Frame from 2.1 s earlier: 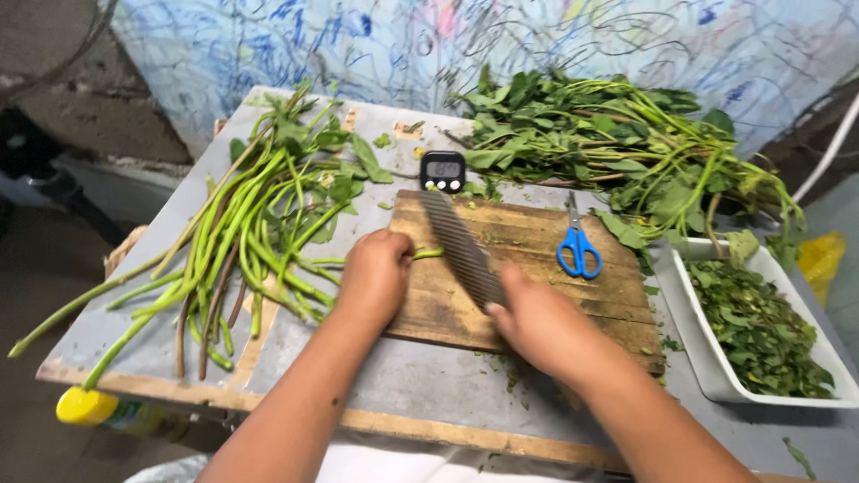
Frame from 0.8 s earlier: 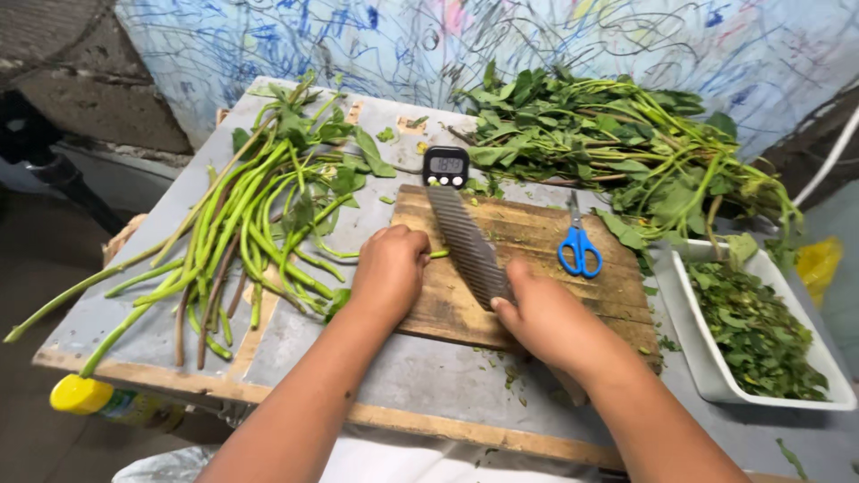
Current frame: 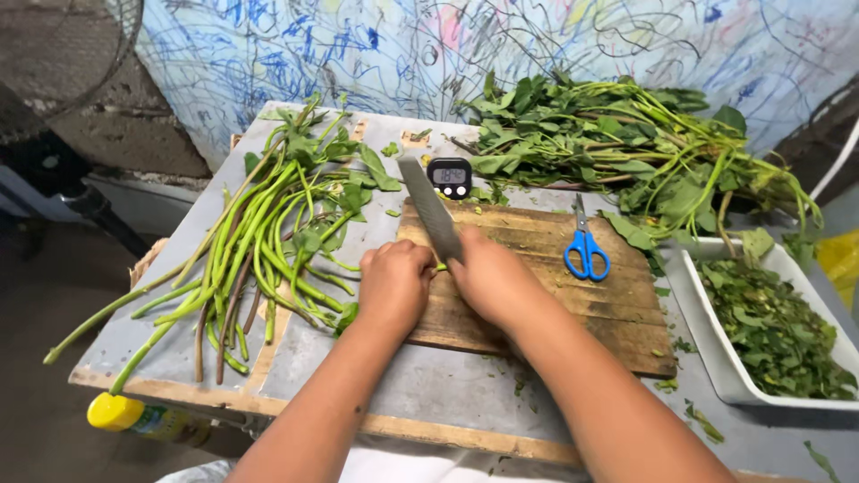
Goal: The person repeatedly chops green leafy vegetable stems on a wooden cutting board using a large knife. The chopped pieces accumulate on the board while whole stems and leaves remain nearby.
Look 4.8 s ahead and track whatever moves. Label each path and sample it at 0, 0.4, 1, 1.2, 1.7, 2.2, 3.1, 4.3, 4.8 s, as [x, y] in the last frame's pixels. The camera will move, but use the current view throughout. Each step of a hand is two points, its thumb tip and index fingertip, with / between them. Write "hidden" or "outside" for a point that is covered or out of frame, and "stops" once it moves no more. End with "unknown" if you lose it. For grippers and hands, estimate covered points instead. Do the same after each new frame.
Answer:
large kitchen knife: [434, 217] [472, 263] [465, 256] [437, 222] [462, 259] [472, 256] [419, 198] [429, 204] [454, 251]
right hand: [449, 263]/[466, 242] [501, 313]/[517, 292] [491, 304]/[506, 286] [459, 273]/[473, 258] [490, 308]/[504, 289] [497, 306]/[514, 286] [440, 246]/[453, 232] [447, 251]/[463, 241] [491, 301]/[500, 285]

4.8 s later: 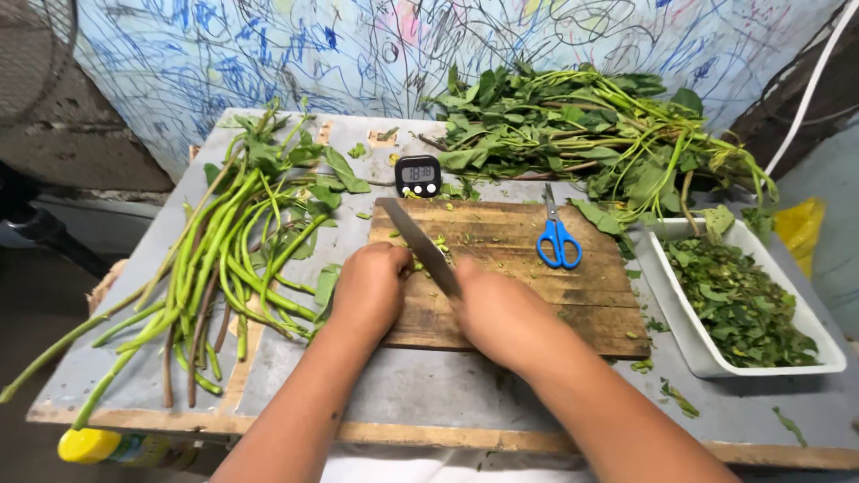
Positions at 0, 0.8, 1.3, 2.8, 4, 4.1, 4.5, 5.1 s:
large kitchen knife: [424, 252] [383, 196] [408, 213] [443, 261] [438, 264] [433, 261] [427, 250] [431, 248]
right hand: [465, 300]/[473, 283] [406, 243]/[419, 224] [426, 261]/[443, 245] [475, 309]/[491, 291] [469, 310]/[483, 285] [463, 303]/[475, 283] [450, 295]/[465, 274] [450, 290]/[464, 266]

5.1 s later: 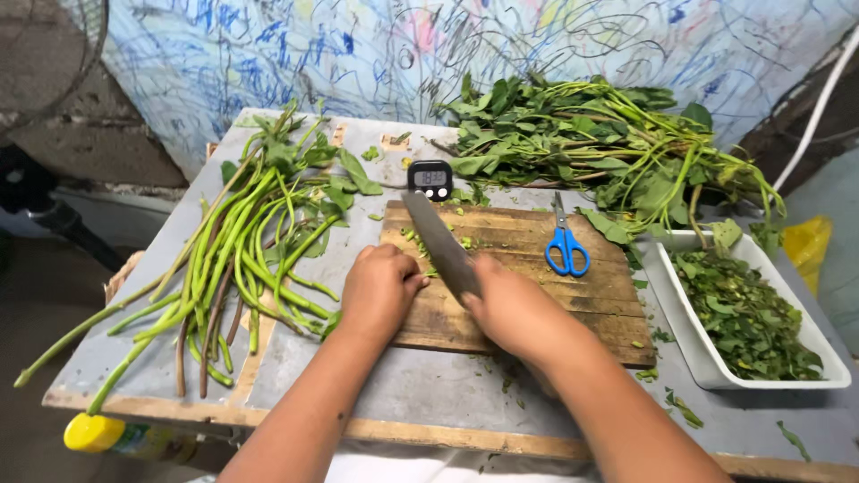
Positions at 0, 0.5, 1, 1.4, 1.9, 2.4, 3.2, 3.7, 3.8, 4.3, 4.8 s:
large kitchen knife: [444, 251] [417, 220] [414, 209] [440, 254] [446, 266] [465, 251] [433, 270] [490, 274] [482, 272] [468, 265] [447, 248]
thick green vegetable stem: [309, 240] [309, 240] [309, 240] [309, 240] [309, 240] [309, 240] [360, 217] [442, 289] [444, 290] [435, 286] [433, 289]
left hand: [424, 282]/[414, 276] [411, 279]/[415, 276] [413, 282]/[421, 276] [422, 280]/[417, 264] [419, 283]/[414, 257] [422, 281]/[413, 260] [350, 230]/[356, 217] [425, 308]/[433, 299] [427, 307]/[431, 301] [426, 299]/[426, 299] [428, 299]/[424, 295]
right hand: [461, 292]/[476, 270] [436, 265]/[452, 245] [429, 256]/[447, 241] [463, 297]/[476, 277] [477, 317]/[492, 299] [484, 297]/[500, 277] [466, 319]/[480, 299] [524, 333]/[538, 311] [508, 324]/[524, 301] [497, 315]/[512, 294] [472, 300]/[482, 272]

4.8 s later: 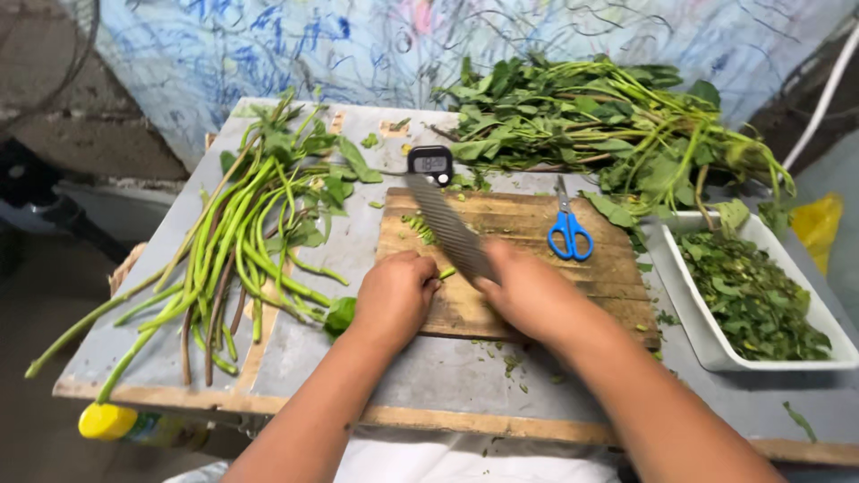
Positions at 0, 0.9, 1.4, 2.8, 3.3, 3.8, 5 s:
large kitchen knife: [454, 235] [421, 203] [436, 225] [453, 247] [441, 235] [429, 222] [447, 240]
right hand: [479, 287]/[489, 258] [447, 258]/[464, 242] [460, 272]/[476, 254] [480, 299]/[498, 279] [464, 284]/[483, 264] [453, 270]/[469, 253] [474, 293]/[492, 275]

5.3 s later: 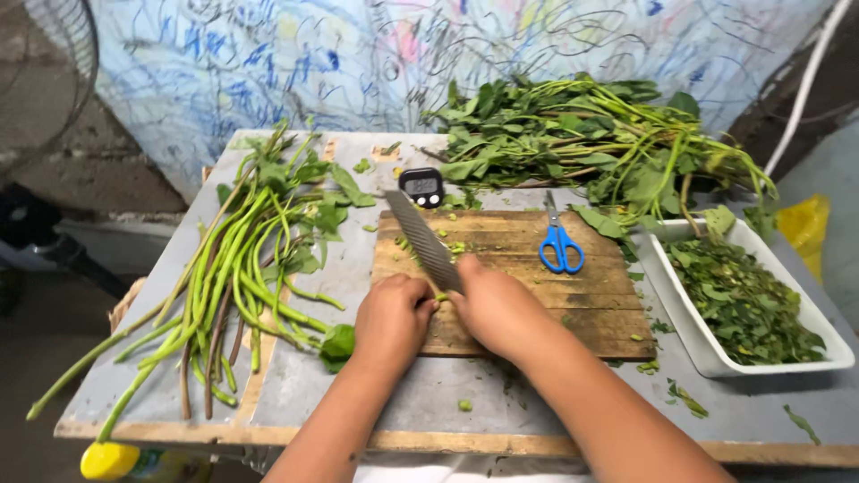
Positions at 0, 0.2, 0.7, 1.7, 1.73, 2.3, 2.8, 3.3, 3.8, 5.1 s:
large kitchen knife: [425, 246] [429, 242] [412, 233] [425, 246] [419, 241] [409, 238] [422, 252] [436, 267] [441, 282] [429, 274]
left hand: [434, 303]/[428, 301] [429, 304]/[432, 299] [426, 306]/[425, 300] [433, 308]/[432, 301] [432, 308]/[431, 300] [429, 306]/[425, 299] [429, 305]/[421, 302] [433, 305]/[423, 302] [431, 305]/[420, 302] [305, 297]/[316, 286]
right hand: [452, 294]/[469, 278] [458, 292]/[474, 274] [439, 281]/[455, 265] [452, 294]/[469, 277] [447, 290]/[464, 273] [437, 289]/[453, 270] [451, 304]/[468, 284] [464, 317]/[481, 296] [474, 329]/[488, 307] [457, 315]/[473, 297]

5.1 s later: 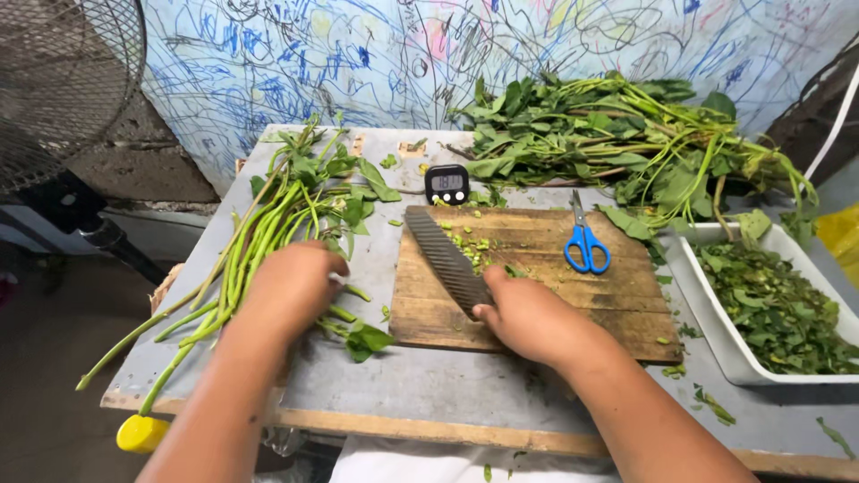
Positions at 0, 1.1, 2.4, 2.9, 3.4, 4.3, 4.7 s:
large kitchen knife: [450, 266] [450, 238] [458, 244] [446, 232] [433, 223] [474, 268] [483, 266]
left hand: [328, 285]/[339, 274] [454, 296]/[449, 298] [458, 291]/[449, 291] [452, 295]/[453, 292] [450, 294]/[444, 297] [453, 295]/[447, 293] [458, 297]/[450, 294]
right hand: [477, 307]/[493, 290] [477, 289]/[493, 273] [482, 292]/[496, 271] [471, 279]/[490, 261] [455, 272]/[473, 256] [502, 314]/[521, 294] [504, 313]/[524, 293]

